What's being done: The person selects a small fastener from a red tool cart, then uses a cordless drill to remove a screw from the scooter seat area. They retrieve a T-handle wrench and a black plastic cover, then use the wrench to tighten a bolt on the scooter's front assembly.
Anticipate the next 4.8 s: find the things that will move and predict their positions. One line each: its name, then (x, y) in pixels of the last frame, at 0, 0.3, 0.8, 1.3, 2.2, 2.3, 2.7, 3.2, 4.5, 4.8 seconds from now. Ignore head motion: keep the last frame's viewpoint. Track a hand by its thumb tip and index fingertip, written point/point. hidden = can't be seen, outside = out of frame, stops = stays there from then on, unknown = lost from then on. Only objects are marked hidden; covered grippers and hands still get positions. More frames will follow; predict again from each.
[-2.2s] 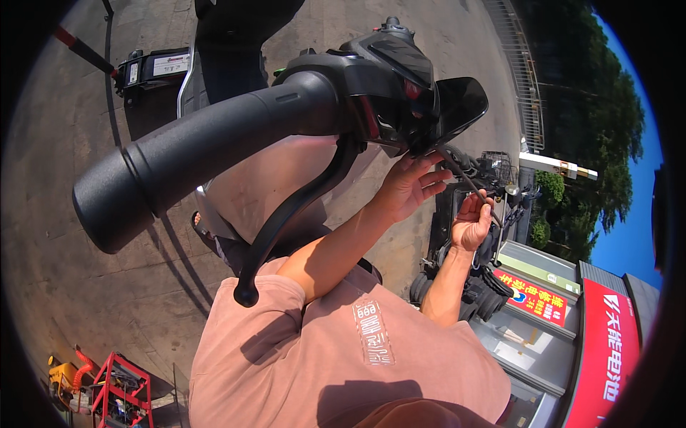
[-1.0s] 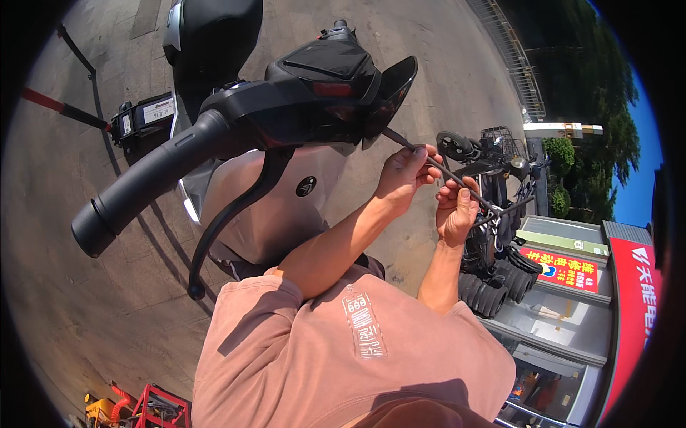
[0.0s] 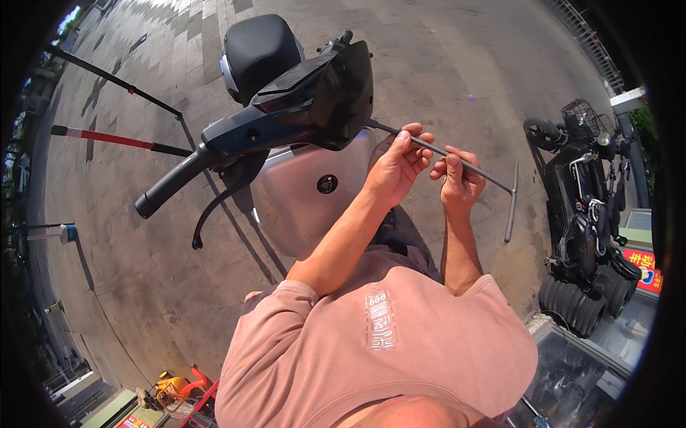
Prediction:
T-handle socket wrench: (456, 158) (456, 161) (454, 162) (452, 162) (455, 153) (453, 156) (452, 152) (450, 152) (447, 147) (447, 154)
left hand: (399, 130)/(414, 132) (399, 127)/(413, 134) (404, 125)/(409, 143) (408, 125)/(409, 142) (405, 123)/(413, 136) (404, 123)/(411, 139) (396, 123)/(406, 128) (393, 124)/(397, 122) (394, 127)/(405, 125) (394, 129)/(406, 134)
right hand: (451, 157)/(448, 144) (449, 161)/(448, 146) (490, 180)/(486, 166) (510, 193)/(514, 175) (425, 224)/(419, 207) (439, 192)/(437, 166) (445, 154)/(444, 141) (441, 150)/(442, 137) (444, 147)/(444, 134) (440, 153)/(439, 140)

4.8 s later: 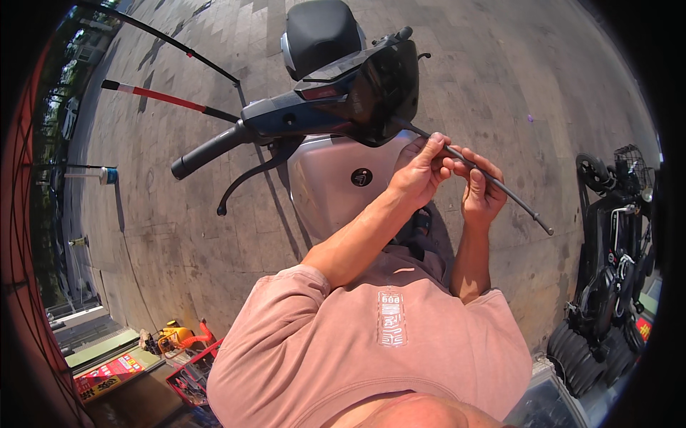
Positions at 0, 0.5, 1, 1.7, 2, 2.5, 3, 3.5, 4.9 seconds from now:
T-handle socket wrench: (482, 172) (489, 176) (496, 151) (497, 141) (496, 143) (491, 141) (495, 136) stops
left hand: (434, 135)/(446, 143) (447, 137)/(457, 144) (454, 125)/(459, 124) (453, 112)/(463, 122) (454, 113)/(461, 121) (453, 110)/(461, 119) (453, 109)/(458, 117) (452, 110)/(459, 116) (462, 112)/(470, 119)
right hand: (475, 170)/(476, 156) (488, 173)/(488, 162) (491, 147)/(490, 137) (495, 139)/(494, 128) (494, 140)/(492, 129) (497, 143)/(500, 130) (501, 135)/(501, 128) (502, 136)/(502, 124) (560, 183)/(560, 164)

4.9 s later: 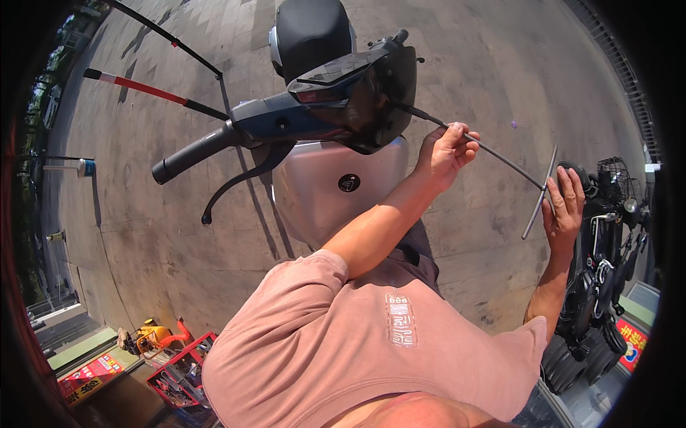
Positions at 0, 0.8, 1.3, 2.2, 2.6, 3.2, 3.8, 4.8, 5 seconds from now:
T-handle socket wrench: (491, 151) (487, 148) (488, 145) (485, 143) (490, 162) (485, 185) (479, 187) (481, 184) (482, 182)
left hand: (457, 123)/(464, 130) (457, 121)/(466, 129) (456, 120)/(466, 126) (457, 120)/(463, 125) (451, 136)/(458, 140) (418, 141)/(431, 139) (409, 134)/(423, 137) (435, 146)/(447, 152) (435, 144)/(448, 152)
right hand: (548, 198)/(550, 180) (546, 200)/(550, 180) (547, 191)/(549, 174) (546, 187)/(546, 175) (549, 203)/(550, 191) (519, 228)/(524, 216) (524, 212)/(515, 212) (527, 230)/(534, 218) (539, 211)/(529, 205)

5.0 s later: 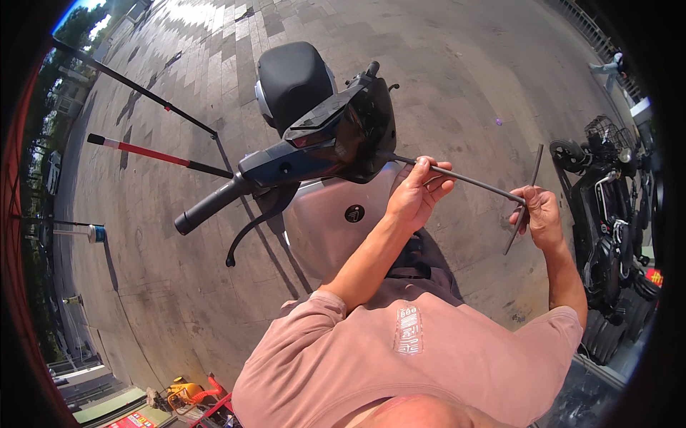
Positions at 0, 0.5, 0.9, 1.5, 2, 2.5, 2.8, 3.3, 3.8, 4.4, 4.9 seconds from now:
T-handle socket wrench: (469, 181) (470, 171) (466, 176) (464, 174) (464, 176) (468, 177) (471, 176) (470, 178) (475, 165) (461, 148) (465, 148)
left hand: (420, 159)/(433, 163) (426, 155)/(438, 160) (425, 154)/(435, 161) (431, 156)/(441, 162) (435, 158)/(443, 164) (435, 157)/(444, 164) (436, 156)/(445, 164) (435, 156)/(444, 162) (448, 146)/(454, 150) (440, 135)/(448, 138) (442, 137)/(451, 140)
right hand: (527, 190)/(518, 188) (527, 204)/(530, 183) (517, 201)/(517, 183) (524, 180)/(508, 173) (521, 188)/(507, 186) (527, 179)/(512, 185) (527, 173)/(511, 182) (510, 185)/(505, 183) (510, 181)/(510, 173) (503, 159)/(501, 152) (519, 145)/(512, 157)

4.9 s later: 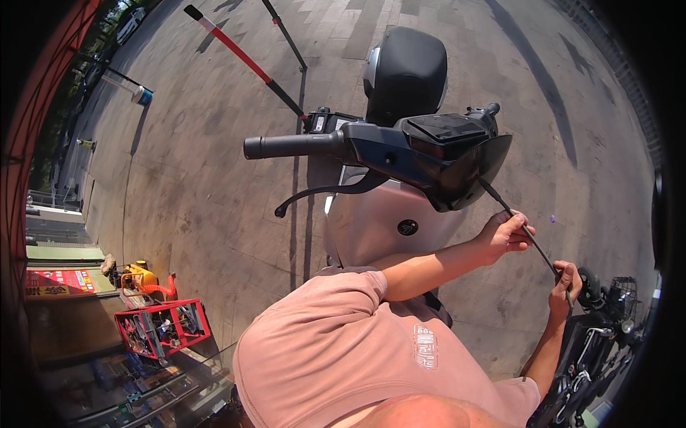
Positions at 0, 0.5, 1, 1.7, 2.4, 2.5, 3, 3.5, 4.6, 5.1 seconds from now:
T-handle socket wrench: (531, 236) (532, 239) (526, 247) (548, 250) (538, 302) (542, 314) (564, 267) (575, 223) (540, 77) (529, 78)
left hand: (521, 215)/(525, 223) (522, 215)/(525, 223) (505, 213)/(512, 221) (433, 297)/(437, 295) (409, 358)/(408, 354) (440, 325)/(437, 317) (602, 188)/(605, 174) (590, 119)/(588, 109) (514, 104)/(512, 106) (494, 99)/(494, 101)
right hand: (570, 265)/(557, 269) (571, 264)/(557, 269) (546, 281)/(547, 274) (563, 271)/(563, 268) (541, 297)/(540, 301) (545, 309)/(542, 312) (572, 271)/(568, 272) (584, 232)/(580, 233) (551, 80)/(548, 82) (541, 75)/(539, 79)

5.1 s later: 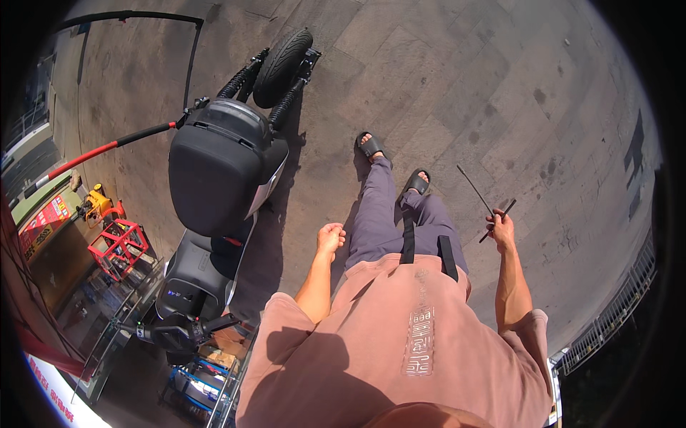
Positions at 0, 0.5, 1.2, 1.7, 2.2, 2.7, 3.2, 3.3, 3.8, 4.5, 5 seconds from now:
T-handle socket wrench: (479, 196) (460, 135) (388, 182) (356, 244) (248, 308) (212, 307) (160, 288) (149, 288) (121, 251) (86, 239) (83, 250)
left hand: (339, 227)/(342, 225) (347, 243)/(348, 240) (371, 319)/(370, 316) (321, 331)/(322, 328) (328, 342)/(330, 340) (252, 345)/(252, 344) (179, 311)/(181, 309) (170, 304)/(171, 302) (133, 271)/(136, 268) (132, 259)/(139, 258) (122, 257)/(123, 256)
right hand: (496, 213)/(493, 209) (467, 139)/(466, 141) (394, 186)/(398, 183) (358, 249)/(365, 244) (250, 309)/(253, 303) (217, 309)/(217, 308) (164, 290)/(164, 289) (153, 289)/(153, 289) (124, 254)/(123, 253) (82, 233)/(83, 233) (79, 246)/(80, 246)

